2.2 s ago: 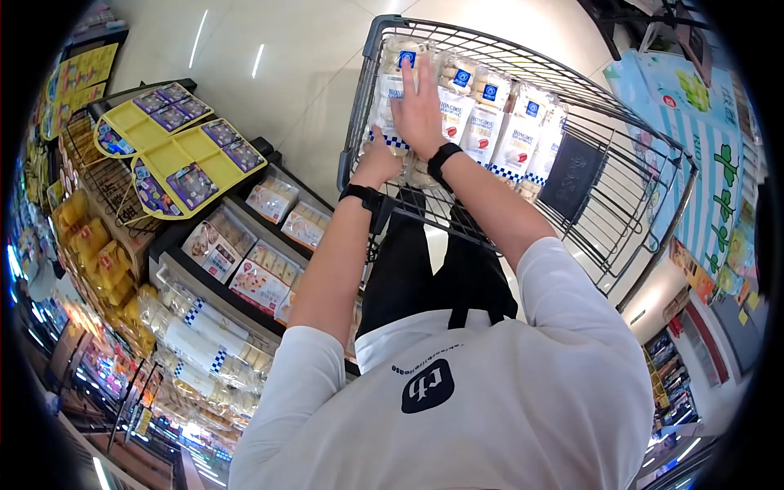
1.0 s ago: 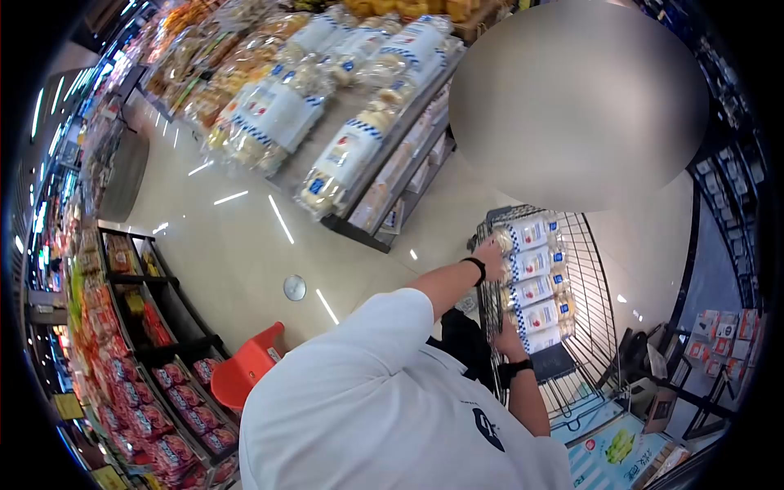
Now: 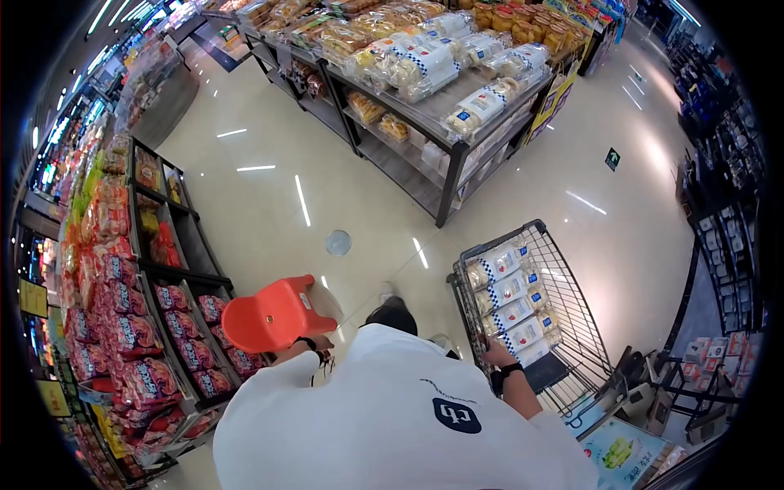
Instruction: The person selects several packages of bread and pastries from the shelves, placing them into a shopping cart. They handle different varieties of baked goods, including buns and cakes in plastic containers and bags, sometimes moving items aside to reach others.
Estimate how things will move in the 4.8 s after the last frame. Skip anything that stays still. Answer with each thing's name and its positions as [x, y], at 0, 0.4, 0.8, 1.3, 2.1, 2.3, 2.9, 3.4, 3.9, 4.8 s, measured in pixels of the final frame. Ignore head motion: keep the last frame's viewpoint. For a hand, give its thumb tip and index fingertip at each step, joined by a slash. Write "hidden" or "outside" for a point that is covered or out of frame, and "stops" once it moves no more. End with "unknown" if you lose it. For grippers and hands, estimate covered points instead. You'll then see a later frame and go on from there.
wire shopping cart: [534, 321] [515, 322] [505, 345] [469, 343] [372, 279] [356, 277] [345, 276] [337, 263] [362, 260] [413, 235]
left hand: [330, 346]/[329, 348] [302, 314]/[303, 321] [242, 274]/[243, 281] [290, 147]/[289, 151] [303, 108]/[302, 110] [308, 110]/[306, 111] [312, 132]/[317, 139] [320, 183]/[320, 183] [311, 179]/[312, 180] [346, 62]/[353, 71]
right hand: [480, 356]/[479, 337] [467, 261]/[473, 266] [458, 274]/[462, 275] [423, 254]/[428, 258] [324, 210]/[328, 215] [312, 207]/[316, 210] [295, 208]/[300, 211] [292, 206]/[297, 208] [290, 205]/[295, 207] [354, 63]/[357, 71]

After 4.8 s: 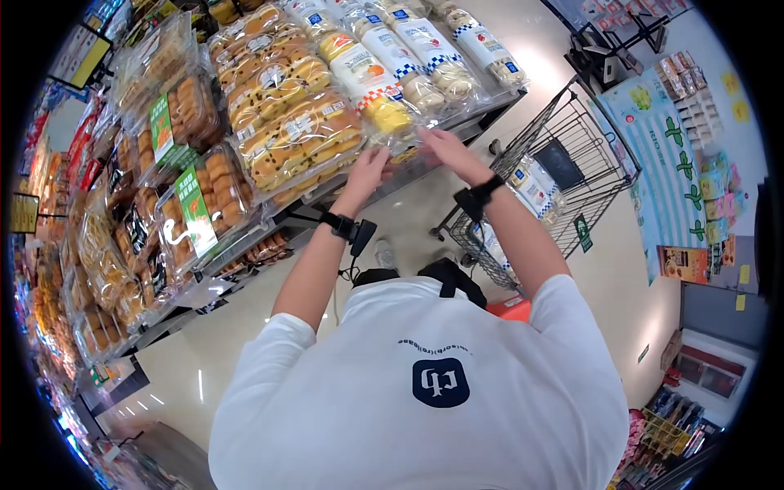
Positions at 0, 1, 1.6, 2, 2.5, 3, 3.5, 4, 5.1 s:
yellow bun pack with orange checkered label: [364, 80] [398, 119] [480, 192] [543, 194] [555, 156] [540, 162] stops
left hand: [386, 150]/[387, 151] [414, 162]/[405, 146] [413, 142]/[417, 133] [518, 161]/[513, 153] [547, 133]/[534, 131] [526, 141]/[521, 124] [535, 158]/[535, 157] [397, 224]/[397, 220] [271, 226]/[264, 218]
right hand: [422, 133]/[420, 140] [434, 178]/[430, 150] [532, 237]/[527, 197] [593, 228]/[586, 224] [586, 171]/[590, 177] [567, 176]/[574, 173] [557, 174]/[560, 171] [496, 196]/[493, 192] [444, 159]/[442, 152]

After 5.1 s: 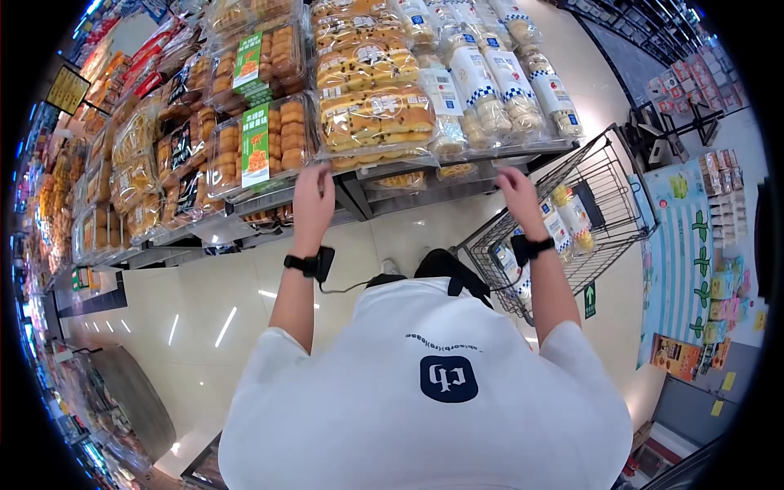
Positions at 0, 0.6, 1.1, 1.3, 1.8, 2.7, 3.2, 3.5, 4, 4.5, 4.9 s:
clear bag of raisin bread: [376, 120] [377, 112] [397, 104] [428, 154] [542, 244] [570, 224] [565, 222] stops
left hand: [332, 179]/[327, 170] [348, 118]/[320, 109] [348, 118]/[322, 106] [396, 151]/[379, 138] [534, 222]/[522, 208] [568, 208]/[572, 195] [568, 214]/[573, 204] [567, 206]/[570, 198] [393, 170]/[396, 163] [341, 138]/[340, 127] [340, 73]/[320, 70]
right hand: [500, 177]/[499, 171] [414, 97]/[423, 114] [461, 102]/[469, 87] [487, 154]/[491, 139] [578, 265]/[571, 259] [581, 232]/[592, 236] [574, 228]/[580, 223] [573, 238]/[581, 231] [524, 212]/[525, 207] [448, 114]/[446, 109] [409, 56]/[421, 53]

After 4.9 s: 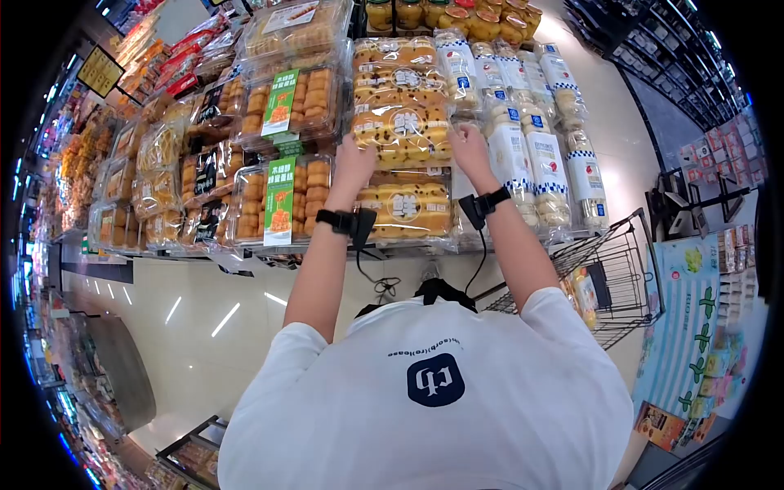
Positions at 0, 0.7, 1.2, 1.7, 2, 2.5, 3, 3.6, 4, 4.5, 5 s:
clear bag of raisin bread: [402, 131] [405, 126] [421, 143] [490, 239] [548, 303] [558, 343] [549, 323] stops
left hand: [373, 146]/[353, 134] [381, 127]/[348, 128] [364, 147]/[352, 132] [445, 232]/[437, 203] [535, 286]/[528, 262] [567, 332]/[555, 317] [550, 318]/[558, 301] [546, 322]/[556, 309] [513, 314]/[515, 312] [364, 310]/[367, 307] [350, 274]/[354, 266]
right hand: [447, 132]/[461, 127] [443, 120]/[459, 119] [483, 152]/[486, 130] [549, 267]/[552, 243] [584, 336]/[585, 321] [574, 364]/[568, 358] [557, 338]/[558, 340] [551, 331]/[563, 326] [547, 351]/[552, 345] [512, 302]/[512, 295] [453, 248]/[451, 241]

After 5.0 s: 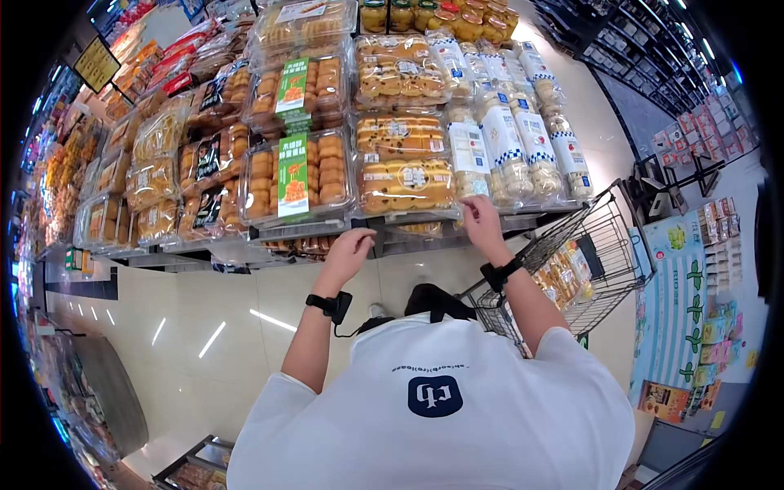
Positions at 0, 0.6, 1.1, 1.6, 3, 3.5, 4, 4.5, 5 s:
wire shopping cart: [572, 263] [572, 263] [572, 263] [572, 263] [572, 263] [572, 263] [572, 263] [572, 263] [569, 288]
clear bag of raisin bread: [399, 134] [399, 133] [400, 138] [404, 125] [491, 202] [577, 297] [517, 323] [512, 316] [512, 318]
left hand: [368, 238]/[371, 232] [380, 129]/[362, 122] [381, 129]/[360, 117] [386, 114]/[373, 96] [458, 203]/[449, 180] [583, 284]/[575, 278] [530, 316]/[524, 291] [525, 312]/[531, 296] [449, 276]/[446, 274]
right hand: [466, 208]/[463, 201] [435, 127]/[442, 126] [426, 124]/[439, 120] [432, 117]/[448, 104] [569, 202]/[549, 193] [614, 318]/[611, 309] [550, 332]/[545, 331] [534, 326]/[533, 331] [534, 354]/[535, 354]

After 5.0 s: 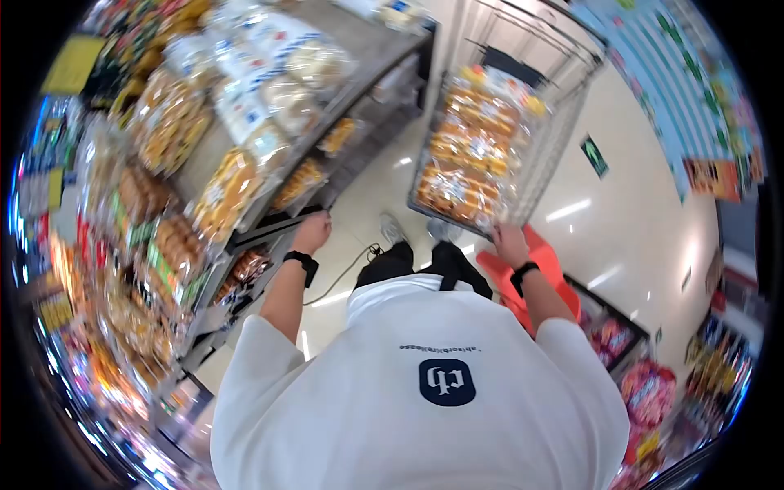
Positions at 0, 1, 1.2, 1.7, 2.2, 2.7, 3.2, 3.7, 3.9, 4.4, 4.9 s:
wire shopping cart: [500, 122] [490, 113] [490, 115] [490, 121] [495, 129] [494, 168] [491, 204] [498, 228] [495, 234] [492, 256] [461, 257]
left hand: [330, 223]/[329, 221] [310, 283]/[312, 282] [357, 313]/[360, 316] [329, 381]/[330, 382] [301, 388]/[302, 389] [238, 397]/[241, 397] [270, 356]/[270, 353] [303, 387]/[305, 385] [316, 401]/[316, 399] [304, 403]/[305, 400] [259, 399]/[260, 397]
right hand: [494, 231]/[497, 228] [482, 240]/[485, 232] [485, 240]/[487, 232] [487, 243]/[499, 241] [484, 249]/[493, 242] [465, 280]/[464, 273] [449, 306]/[443, 292] [448, 333]/[443, 321] [446, 341]/[442, 329] [435, 353]/[431, 345] [392, 339]/[392, 333]

